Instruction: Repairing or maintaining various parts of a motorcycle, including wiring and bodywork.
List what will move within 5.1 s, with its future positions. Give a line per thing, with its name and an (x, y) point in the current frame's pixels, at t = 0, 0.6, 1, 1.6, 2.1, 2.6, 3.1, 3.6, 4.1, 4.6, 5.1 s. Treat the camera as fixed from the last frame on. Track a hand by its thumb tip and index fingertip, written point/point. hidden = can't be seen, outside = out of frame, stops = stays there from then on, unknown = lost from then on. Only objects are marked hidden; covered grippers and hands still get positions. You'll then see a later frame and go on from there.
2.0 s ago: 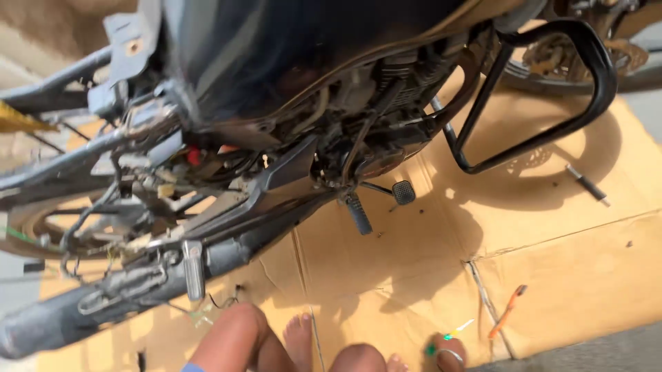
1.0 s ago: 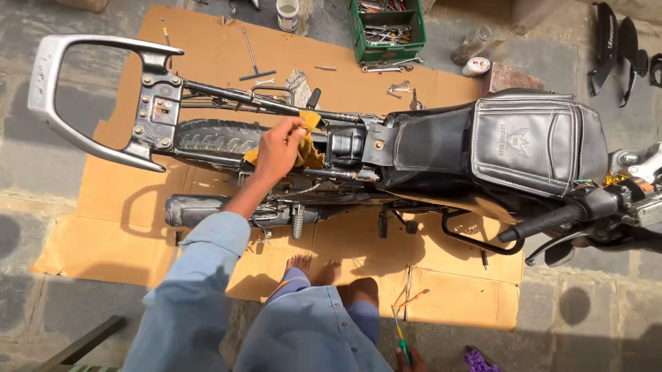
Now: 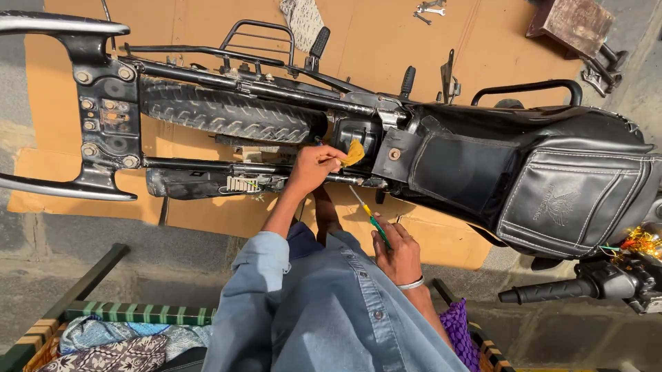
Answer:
yellow cloth rag: (353, 154) (407, 154) (362, 151) (347, 147) (334, 156) (329, 152) (331, 152) (336, 147) (332, 152) (328, 151) (333, 159)
green and yellow screwdriver: (371, 216) (374, 173) (375, 183) (374, 199) (372, 203) (367, 179) (366, 173) (373, 178) (381, 185) (368, 187) hidden
left hand: (339, 161)/(344, 156) (392, 152)/(399, 149) (347, 152)/(354, 148) (339, 156)/(343, 146) (346, 167)/(342, 170) (341, 172)/(348, 165) (348, 169)/(344, 167) (344, 172)/(348, 171) (350, 184)/(353, 183) (345, 181)/(346, 175) (261, 288)/(263, 273)
right hand: (375, 233)/(375, 215) (374, 189)/(380, 174) (376, 196)/(378, 183) (378, 210)/(382, 198) (374, 212)/(376, 199) (372, 187)/(372, 182) (375, 182)/(370, 174) (385, 196)/(382, 185) (394, 197)/(386, 186) (377, 193)/(369, 182) (367, 189)/(367, 187)

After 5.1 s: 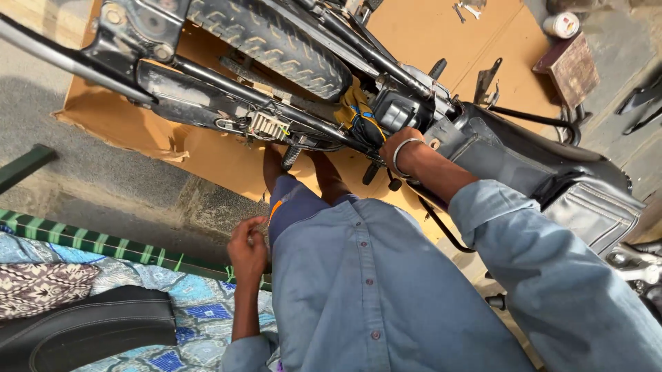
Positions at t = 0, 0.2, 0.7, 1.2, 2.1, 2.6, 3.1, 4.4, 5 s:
yellow cloth rag: (357, 112) (357, 112) (357, 112) (357, 112) (357, 112) (377, 137) (366, 212) (384, 177) (398, 179)
green and yellow screwdriver: hidden hidden hidden hidden (456, 261) (480, 289) (483, 296) (422, 256) (435, 224)
left hand: (255, 234)/(261, 218) (239, 265)/(244, 254) (232, 252)/(238, 239) (216, 258)/(222, 244) (397, 179)/(401, 182) (411, 192)/(404, 194) (373, 280)/(367, 268) (391, 183)/(376, 176) (406, 198)/(404, 189)
right hand: (394, 160)/(392, 158) (394, 160)/(397, 159) (398, 158)/(402, 150) (406, 163)/(410, 163) (455, 273)/(459, 259) (481, 309)/(487, 290) (481, 314)/(491, 299) (427, 270)/(427, 254) (435, 234)/(438, 220)

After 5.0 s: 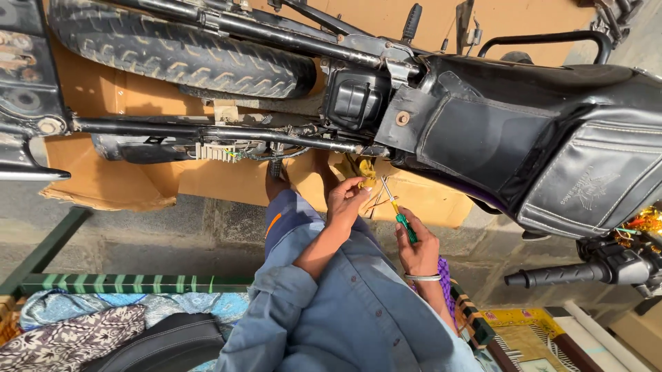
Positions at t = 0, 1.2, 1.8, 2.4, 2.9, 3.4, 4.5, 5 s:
yellow cloth rag: (357, 170) (385, 141) (370, 125) (365, 124) (369, 139) (362, 133) (357, 119) (354, 122)
green and yellow screwdriver: (398, 214) (387, 194) (385, 177) (386, 179) (371, 160) hidden (358, 123) (349, 120)
left hand: (369, 190)/(367, 179) (376, 167)/(373, 167) (374, 172)/(376, 161) (374, 168)/(368, 155) (374, 170)/(370, 166) (375, 165)/(365, 167) (380, 149)/(373, 155) (377, 149)/(374, 155)
right hand: (399, 225)/(402, 209) (380, 207)/(392, 196) (383, 188)/(391, 176) (386, 190)/(390, 178) (370, 172)/(375, 157) unknown

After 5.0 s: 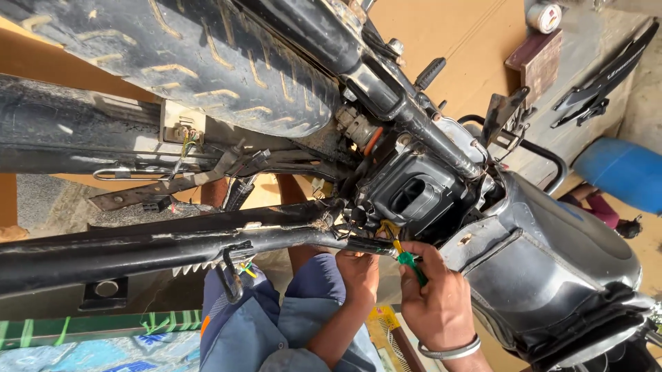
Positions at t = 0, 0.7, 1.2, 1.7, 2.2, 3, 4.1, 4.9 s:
yellow cloth rag: (387, 228) (375, 223) (376, 222) (371, 218) (365, 216) (378, 226) (380, 220) (383, 222)
green and yellow screwdriver: (400, 251) (395, 248) (402, 248) (399, 246) (391, 240) (416, 261) hidden (410, 254)
left hand: (383, 237)/(377, 244) (369, 240)/(366, 232) (368, 231)/(373, 232) (365, 230)/(371, 235) (364, 225)/(361, 229) (374, 230)/(373, 233) (390, 229)/(375, 221) (388, 228)/(377, 226)
right hand: (404, 267)/(407, 242) (407, 270)/(402, 252) (412, 270)/(408, 246) (410, 273)/(397, 250) (406, 271)/(392, 244) (430, 293)/(416, 269) (411, 261)/(414, 257) (424, 264)/(413, 252)

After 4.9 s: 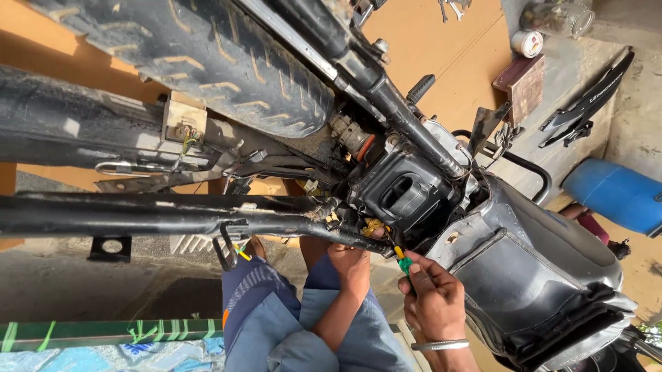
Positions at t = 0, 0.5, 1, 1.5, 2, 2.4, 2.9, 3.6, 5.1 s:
yellow cloth rag: (374, 228) (374, 230) (376, 228) (366, 223) (364, 220) (361, 221) (357, 224) (351, 219) (336, 314)
green and yellow screwdriver: (400, 256) (396, 255) (392, 249) (382, 245) (385, 239) (382, 241) (382, 242) (385, 241) (398, 370)
left hand: (379, 233)/(368, 232) (379, 235)/(373, 232) (377, 239)/(374, 236) (366, 238)/(360, 240) (362, 236)/(356, 231) (356, 239)/(355, 237) (352, 244)/(356, 248) (353, 244)/(348, 248) (328, 324)/(334, 324)
right hand: (414, 265)/(404, 255) (408, 265)/(398, 256) (405, 257)/(393, 248) (394, 255)/(383, 242) (396, 257)/(383, 240) (392, 260)/(375, 245) (397, 261)/(377, 247) (399, 259)/(378, 246) outside/(404, 354)

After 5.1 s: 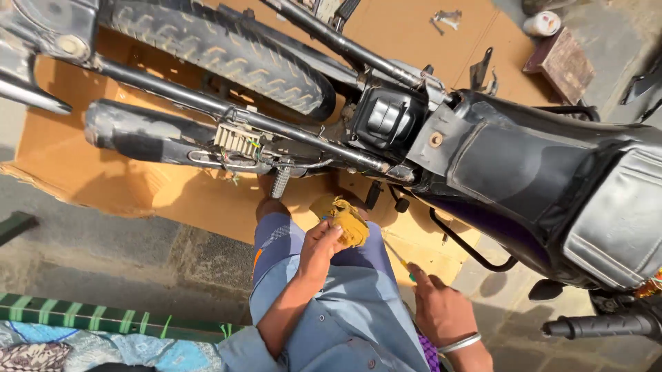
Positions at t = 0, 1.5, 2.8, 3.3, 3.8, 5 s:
yellow cloth rag: (345, 222) (352, 196) (357, 143) (352, 142) (373, 140) (463, 138)
green and yellow screwdriver: (410, 273) (443, 353) (449, 343) (427, 336) (443, 327) (436, 347)
left hand: (340, 229)/(345, 230) (374, 156)/(368, 158) (396, 109)/(389, 79) (402, 109)/(406, 68) (417, 90)/(409, 88) (481, 73)/(478, 68)
right hand: (418, 287)/(412, 259) outside (452, 369)/(455, 339) (430, 366)/(430, 333) (450, 359)/(452, 327) outside/(441, 346)

